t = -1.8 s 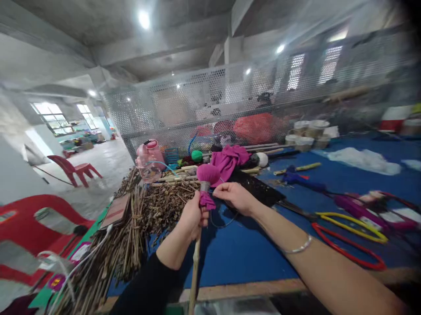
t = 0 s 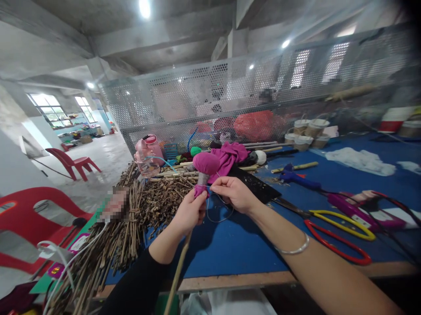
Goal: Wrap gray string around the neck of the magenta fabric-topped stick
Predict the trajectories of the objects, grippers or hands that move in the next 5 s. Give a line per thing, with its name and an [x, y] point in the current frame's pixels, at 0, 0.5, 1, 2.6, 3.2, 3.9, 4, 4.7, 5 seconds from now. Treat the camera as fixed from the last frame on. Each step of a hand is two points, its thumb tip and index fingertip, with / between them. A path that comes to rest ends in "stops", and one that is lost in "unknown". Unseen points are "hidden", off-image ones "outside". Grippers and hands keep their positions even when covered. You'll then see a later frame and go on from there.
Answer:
magenta fabric-topped bamboo stick: [200, 192] [203, 195] [208, 197] [199, 195] [204, 197] [204, 199] [197, 195] [203, 202] [202, 200]
gray string: [212, 191] [215, 193] [219, 202] [211, 193] [214, 193] [217, 203] [213, 194] [217, 202] [218, 203]
left hand: [210, 190]/[203, 198] [209, 192]/[203, 204] [204, 184]/[212, 195] [204, 190]/[204, 199] [202, 188]/[202, 204] unknown
right hand: [210, 187]/[213, 191] [211, 188]/[215, 189] [211, 188]/[224, 192] [207, 189]/[212, 193] [210, 189]/[214, 190] [208, 190]/[212, 193] [210, 187]/[214, 192] [213, 194]/[215, 196] [209, 194]/[211, 194]

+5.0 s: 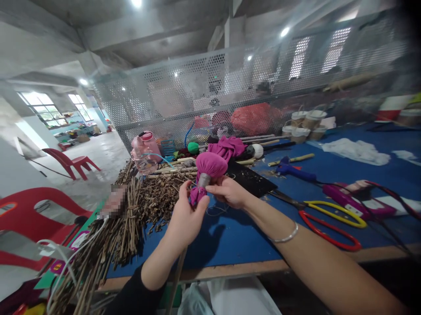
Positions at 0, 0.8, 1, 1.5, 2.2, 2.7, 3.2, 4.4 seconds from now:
magenta fabric-topped bamboo stick: [198, 195] [200, 200] [203, 197] [197, 187] [199, 193] [200, 193] [190, 201] [190, 206]
gray string: [214, 198] [211, 195] [209, 193] [208, 183] [208, 189] [209, 191] [200, 193] [199, 194]
left hand: [206, 195]/[195, 182] [198, 191]/[204, 205] [205, 190]/[206, 192] [203, 181]/[202, 186] [195, 182]/[199, 195] [202, 186]/[205, 186] [187, 190]/[191, 206] [185, 193]/[187, 212]
right hand: [204, 189]/[207, 189] [203, 189]/[206, 191] [203, 187]/[207, 189] [206, 181]/[208, 186] [203, 185]/[203, 184] [202, 187]/[204, 192] [200, 193]/[206, 199] [199, 192]/[213, 200]

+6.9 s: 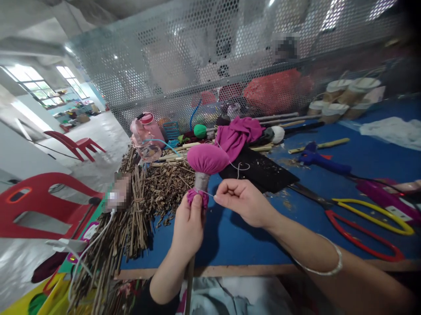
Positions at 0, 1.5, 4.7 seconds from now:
magenta fabric-topped bamboo stick: hidden [198, 200] [189, 209]
gray string: [213, 196] [212, 193] [222, 184]
right hand: [212, 198]/[221, 202] [214, 194]/[221, 196] [233, 175]/[240, 181]

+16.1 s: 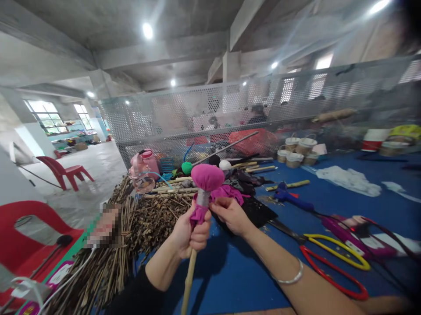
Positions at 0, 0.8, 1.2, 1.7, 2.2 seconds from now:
magenta fabric-topped bamboo stick: [199, 214] [170, 209] [151, 208] [151, 209] [166, 209]
gray string: [209, 205] [171, 195] [151, 193] [150, 193] [194, 224]
loose magenta cloth: [228, 193] [204, 195] [225, 172] [216, 173] [212, 178]
left hand: [198, 201]/[204, 220] [168, 201]/[173, 215] [145, 201]/[158, 198] [144, 201]/[157, 200] [161, 199]/[172, 206]
right hand: [208, 205]/[217, 214] [208, 201]/[209, 188] [236, 159]/[234, 159] [225, 179]/[220, 171] [210, 266]/[206, 254]

